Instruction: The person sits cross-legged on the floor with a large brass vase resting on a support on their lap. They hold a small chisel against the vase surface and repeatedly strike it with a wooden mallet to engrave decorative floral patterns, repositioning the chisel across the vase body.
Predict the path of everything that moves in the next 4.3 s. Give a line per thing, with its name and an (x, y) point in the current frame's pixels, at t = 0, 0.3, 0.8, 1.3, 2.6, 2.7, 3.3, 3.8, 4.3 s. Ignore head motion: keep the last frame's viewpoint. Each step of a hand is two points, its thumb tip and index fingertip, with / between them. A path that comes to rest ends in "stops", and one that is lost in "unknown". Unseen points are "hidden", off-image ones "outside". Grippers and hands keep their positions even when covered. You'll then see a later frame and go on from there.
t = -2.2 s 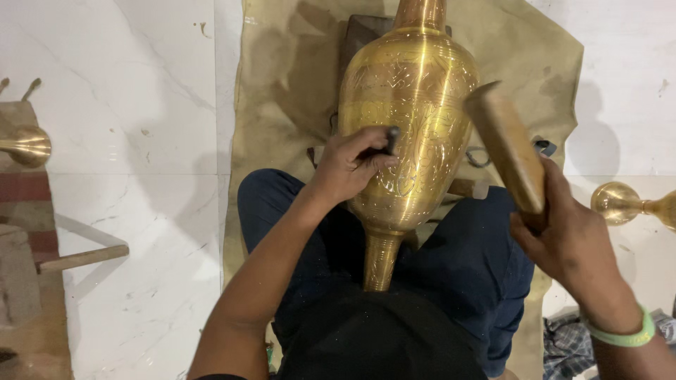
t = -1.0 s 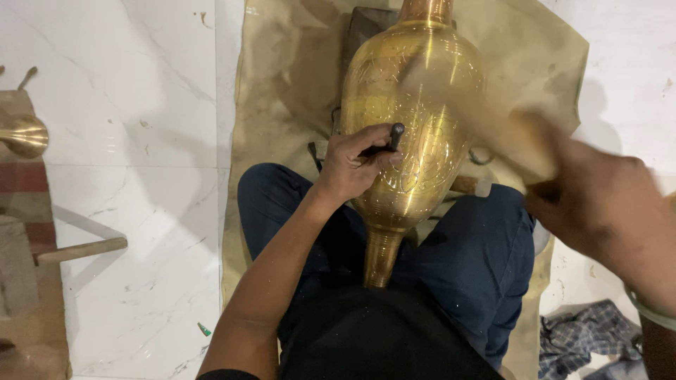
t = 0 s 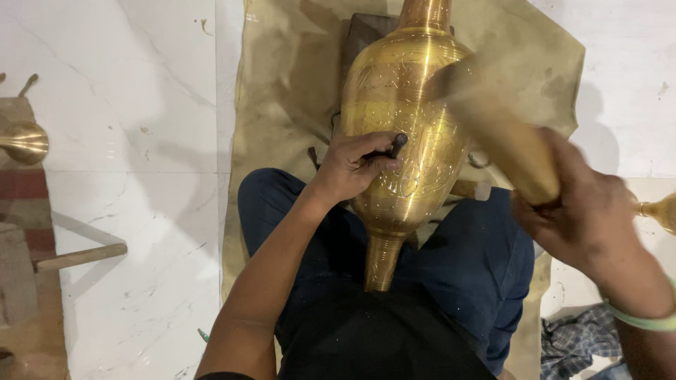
small metal chisel: (396, 148) (396, 150) (380, 126) (400, 143) (402, 146) (407, 141) (409, 140) (411, 141) (398, 125)
flat wooden mallet stick: (499, 132) (472, 160) (536, 215) (530, 92) (461, 132) (489, 106) (504, 132) (585, 109) (522, 120)
left hand: (398, 165)/(400, 141) (397, 164)/(397, 146) (390, 151)/(388, 123) (403, 166)/(398, 136) (408, 162)/(407, 135) (408, 161)/(410, 134) (409, 159)/(411, 134) (411, 158)/(413, 132) (403, 146)/(402, 120)
right hand: (519, 192)/(538, 124) (530, 219)/(521, 152) (476, 240)/(509, 213) (513, 172)/(547, 124) (521, 176)/(518, 114) (519, 174)/(535, 104) (533, 195)/(552, 127) (523, 189)/(566, 118) (532, 201)/(564, 148)

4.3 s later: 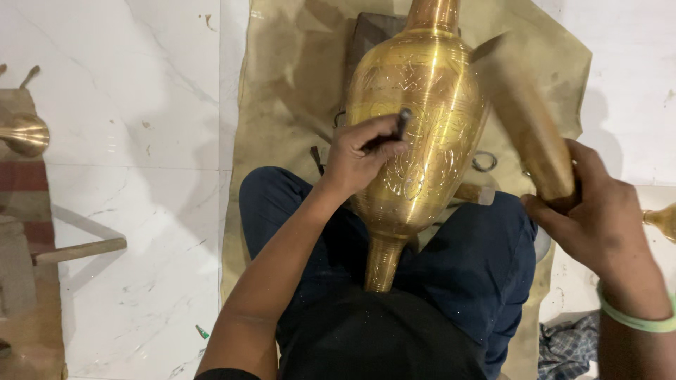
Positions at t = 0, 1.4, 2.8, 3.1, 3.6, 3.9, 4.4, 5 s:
small metal chisel: (401, 126) (402, 131) (407, 138) (408, 137) (405, 144) (411, 141) (411, 143) (403, 128)
flat wooden mallet stick: (526, 125) (450, 102) (552, 82) (550, 94) (447, 127) (503, 100) (519, 156) (477, 102)
right hand: (534, 206)/(568, 153) (530, 166)/(517, 104) (505, 166)/(534, 100) (500, 175)/(518, 114) (517, 182)/(524, 122) (521, 202)/(531, 134) (539, 222)/(560, 163) (529, 167)/(534, 102)

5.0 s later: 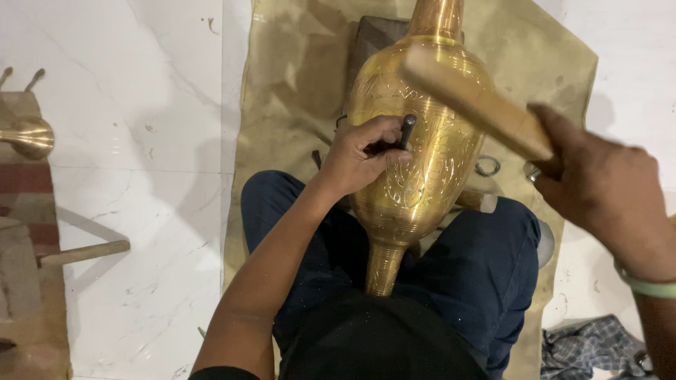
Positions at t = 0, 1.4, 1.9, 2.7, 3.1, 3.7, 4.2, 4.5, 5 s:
flat wooden mallet stick: (481, 106) (472, 94) (438, 95) (466, 115) (449, 118) (448, 124) (452, 112) (507, 69) (534, 88)
right hand: (533, 171)/(539, 106) (508, 161)/(516, 96) (507, 158)/(494, 95) (536, 187)/(533, 119) (507, 173)/(509, 105) (521, 184)/(517, 125) (530, 171)/(533, 104) (511, 158)/(536, 95) (522, 187)/(536, 119)

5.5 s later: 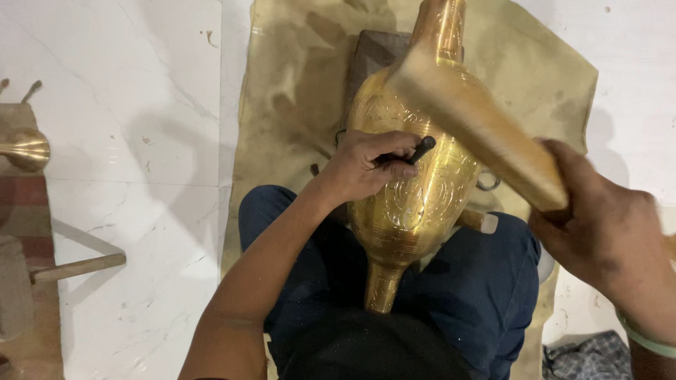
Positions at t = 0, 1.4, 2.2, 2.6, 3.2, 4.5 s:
small metal chisel: (419, 151) (422, 153) (382, 144) (382, 143) (387, 143) (398, 149)
flat wooden mallet stick: (481, 132) (593, 127) (506, 182) (466, 53) (405, 106) (423, 100)
left hand: (416, 174)/(419, 146) (416, 174)/(425, 145) (402, 161)/(387, 137) (400, 157)/(380, 131) (404, 158)/(388, 133) (410, 163)/(398, 134)
right hand: (525, 210)/(546, 139) (540, 227)/(573, 171) (470, 239)/(500, 212) (487, 149)/(501, 97) (507, 164)/(484, 120) (505, 184)/(488, 99)

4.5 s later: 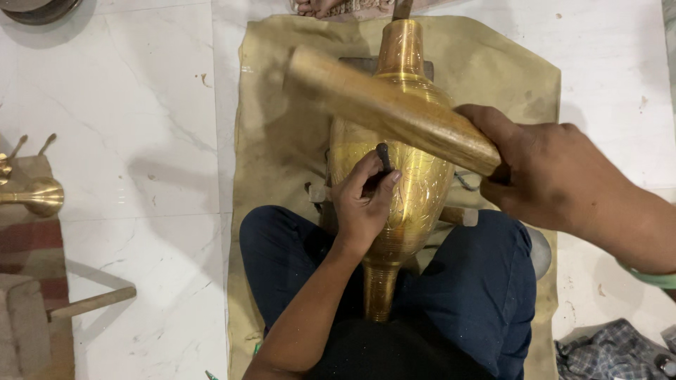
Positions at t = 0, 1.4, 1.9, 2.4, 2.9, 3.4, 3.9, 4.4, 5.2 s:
small metal chisel: (384, 160) (393, 172) (396, 171) (398, 169) (399, 173) (398, 171) (379, 179) (382, 191) (394, 180)
flat wooden mallet stick: (399, 113) (419, 148) (421, 147) (423, 143) (425, 148) (435, 138) (439, 109) (395, 168) (427, 116)
left hand: (397, 173)/(382, 147) (403, 181)/(394, 157) (404, 183)/(396, 157) (405, 185)/(397, 158) (405, 187)/(401, 160) (402, 186)/(396, 164) (396, 191)/(380, 167) (397, 194)/(387, 176) (402, 193)/(392, 170)
right hand: (486, 182)/(457, 105) (521, 183)/(489, 141) (521, 190)/(493, 139) (515, 194)/(490, 140) (516, 201)/(488, 144) (502, 207)/(490, 137) (469, 179)/(470, 116) (507, 185)/(478, 149) (493, 173)/(478, 125)

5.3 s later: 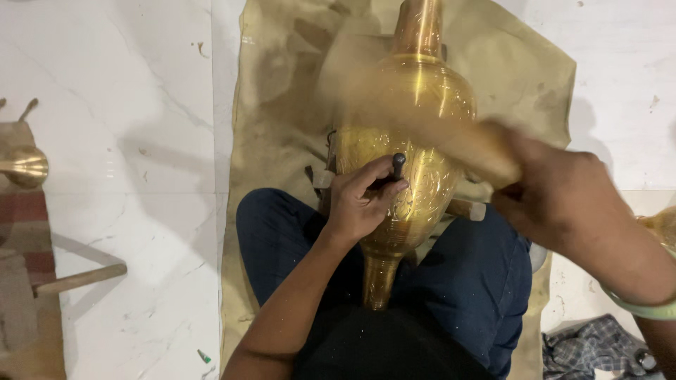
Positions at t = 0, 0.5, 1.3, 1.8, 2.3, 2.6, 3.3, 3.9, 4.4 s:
small metal chisel: (397, 168) (398, 168) (399, 170) (398, 141) (399, 140) (403, 139) (407, 141) stops
flat wooden mallet stick: (428, 125) (508, 90) (455, 157) (511, 213) (482, 70) (426, 87) (499, 63) (454, 92) (531, 80)
left hand: (405, 183)/(397, 163) (405, 185)/(397, 160) (402, 187)/(401, 164) (405, 164)/(399, 132) (408, 162)/(400, 130) (409, 162)/(404, 134) (413, 164)/(409, 131) stops
right hand: (494, 179)/(480, 123) (487, 166)/(506, 114) (522, 222)/(520, 157) (465, 250)/(493, 237) (498, 158)/(507, 93) (504, 159)/(487, 100) (508, 159)/(530, 89) (501, 160)/(511, 103) (499, 161)/(529, 101)

